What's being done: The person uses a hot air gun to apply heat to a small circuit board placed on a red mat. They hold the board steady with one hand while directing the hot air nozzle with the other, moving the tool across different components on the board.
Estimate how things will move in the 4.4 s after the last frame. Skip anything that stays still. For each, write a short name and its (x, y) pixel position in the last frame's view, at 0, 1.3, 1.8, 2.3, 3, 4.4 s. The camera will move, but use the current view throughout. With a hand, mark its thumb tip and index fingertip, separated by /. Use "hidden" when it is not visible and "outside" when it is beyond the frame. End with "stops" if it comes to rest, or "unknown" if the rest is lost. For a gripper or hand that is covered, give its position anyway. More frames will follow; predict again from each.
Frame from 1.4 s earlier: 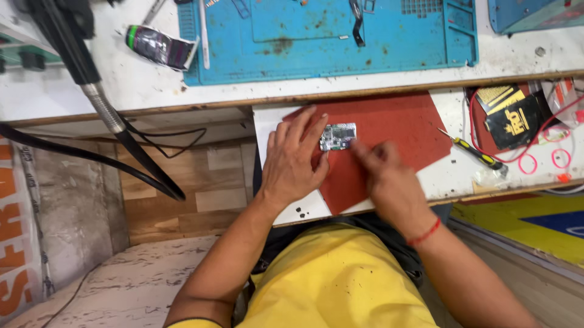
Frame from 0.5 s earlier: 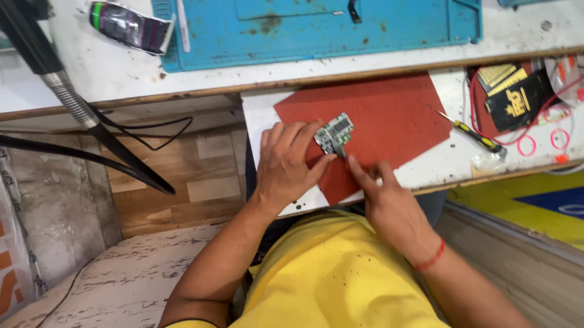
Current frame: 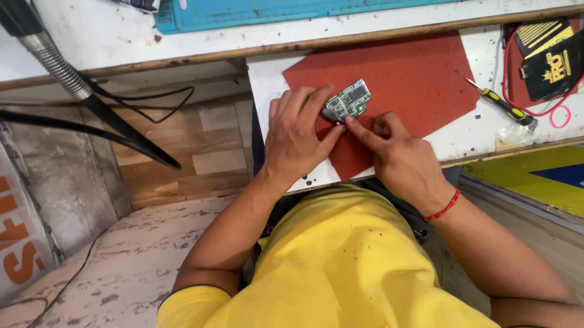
purple and teal toothbrush: (347, 122) (379, 109) (372, 113) (370, 96) (369, 104) (360, 108)
left hand: (339, 131)/(330, 88) (343, 135)/(332, 100) (342, 131)/(332, 93) (343, 134)/(334, 95) (343, 138)/(333, 102) (337, 136)/(331, 99)
right hand: (379, 148)/(350, 122) (398, 139)/(379, 105) (398, 140)/(371, 109) (401, 117)/(373, 90) (395, 136)/(374, 103) (383, 140)/(360, 108)

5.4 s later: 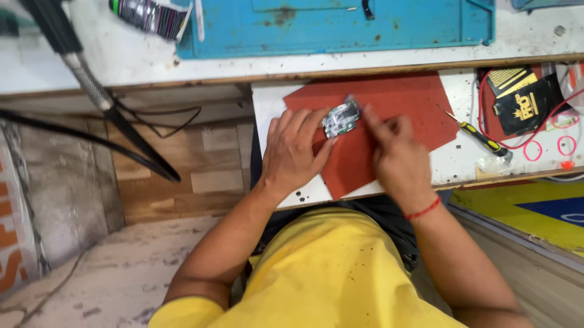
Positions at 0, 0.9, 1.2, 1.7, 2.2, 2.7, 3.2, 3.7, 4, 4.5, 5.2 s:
small green circuit board: (340, 119) (345, 123) (341, 123) (340, 124) (337, 126) (337, 126) (337, 126) (337, 126) (337, 126) (337, 126) (335, 138)
purple and teal toothbrush: (363, 111) (348, 142) (355, 132) (360, 128) (351, 122) (361, 127) (390, 117) (439, 103) (439, 113) (437, 132) (437, 132)
black hot air gun with hose: (54, 24) (54, 24) (54, 24) (54, 24) (54, 24) (54, 24) (54, 24) (74, 33) (68, 47) (290, 217) (275, 178)
left hand: (333, 143)/(327, 109) (334, 148)/(331, 115) (334, 148)/(327, 114) (335, 149)/(327, 115) (347, 156)/(337, 129) outside outside/(544, 285) (71, 36)/(100, 16) (62, 26)/(101, 19) (333, 201)/(328, 169) (288, 141)/(293, 137)
right hand: (384, 139)/(365, 108) (366, 163)/(345, 137) (374, 156)/(349, 129) (378, 152)/(357, 126) (368, 146)/(352, 118) (381, 148)/(356, 122) (396, 135)/(388, 122) (418, 123)/(433, 101) (413, 133)/(431, 110) (315, 193)/(326, 163) (355, 138)/(349, 117)

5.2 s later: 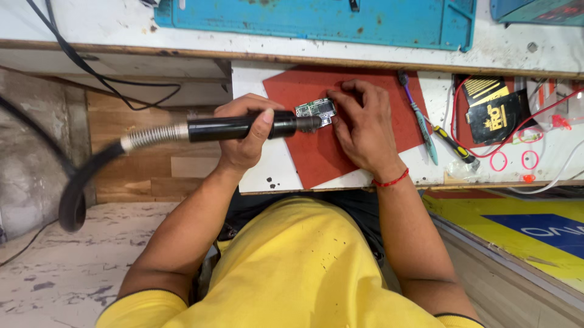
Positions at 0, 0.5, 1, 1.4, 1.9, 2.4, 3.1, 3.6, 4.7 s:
small green circuit board: (316, 112) (320, 108) (317, 113) (317, 114) (319, 112) (321, 109) (321, 124) (322, 116) (317, 104)
black hot air gun with hose: (243, 127) (245, 114) (248, 126) (248, 128) (245, 118) (245, 124) (251, 138) (254, 130) (245, 131)
left hand: (265, 104)/(273, 104) (273, 103)/(278, 99) (274, 109)/(278, 104) (278, 108)/(283, 104) (277, 109)/(282, 102) (278, 110)/(282, 101) (277, 118)/(276, 114) (280, 119)/(283, 115) (273, 109)/(271, 104)
right hand: (337, 117)/(332, 92) (341, 117)/(339, 95) (342, 117)/(335, 97) (339, 120)/(335, 98) (339, 118)/(338, 94) (343, 115)/(340, 93) (338, 127)/(332, 106) (341, 121)/(332, 98) (337, 106)/(332, 84)

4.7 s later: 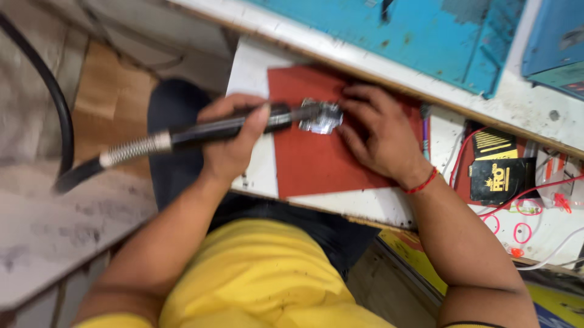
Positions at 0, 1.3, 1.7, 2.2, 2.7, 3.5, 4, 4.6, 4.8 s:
black hot air gun with hose: (232, 127) (236, 139) (230, 142) (238, 146) (240, 147) (231, 137) stops
left hand: (271, 111)/(272, 105) (272, 129)/(269, 121) (272, 128)/(267, 118) (273, 136)/(268, 120) (275, 135)/(269, 119) (272, 130)/(265, 115) (272, 132)/(264, 116) (271, 130)/(261, 113) (270, 126)/(261, 110)

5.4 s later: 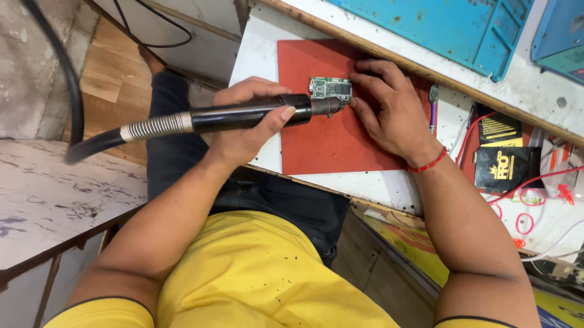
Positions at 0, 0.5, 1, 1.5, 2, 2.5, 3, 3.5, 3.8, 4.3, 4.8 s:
black hot air gun with hose: (252, 114) (251, 110) (237, 99) (236, 85) (228, 76) (228, 81) (238, 96) (247, 106) (236, 86) (239, 85) (241, 95)
left hand: (289, 101)/(283, 88) (289, 97)/(281, 85) (277, 86)/(267, 73) (277, 78)/(273, 64) (266, 74)/(264, 60) (273, 82)/(268, 67) (280, 90)/(276, 73) (290, 98)/(281, 76) (280, 84)/(272, 61) (284, 97)/(277, 71) (288, 105)/(284, 77)

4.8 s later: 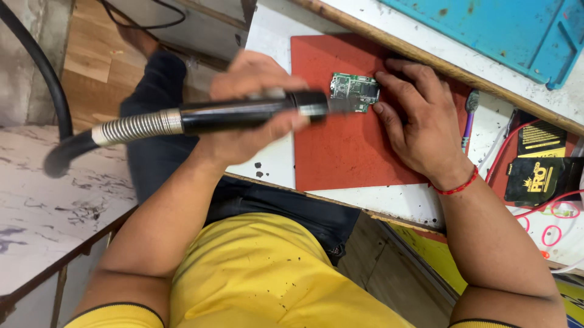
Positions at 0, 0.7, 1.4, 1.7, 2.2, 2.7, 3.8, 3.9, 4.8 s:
small green circuit board: (354, 92) (354, 92) (353, 89) (349, 93) (356, 95) (353, 91) (363, 83) (357, 88) (347, 99)
black hot air gun with hose: (254, 113) (251, 112) (250, 114) (255, 122) (242, 93) (242, 101) (243, 97) (251, 114) (251, 112)
left hand: (307, 126)/(303, 92) (303, 121)/(299, 88) (302, 120)/(296, 89) (302, 128)/(299, 99) (297, 104)/(292, 80) (298, 111)/(285, 93) (295, 106)/(287, 80) (300, 111)/(294, 87) (301, 109)/(295, 85)
right hand: (379, 105)/(380, 74) (378, 109)/(380, 76) (378, 107)/(379, 73) (376, 108)/(377, 77) (378, 108)/(381, 74) (377, 106)/(381, 72) (368, 113)/(381, 65) (365, 117)/(374, 71) (372, 112)/(372, 79)

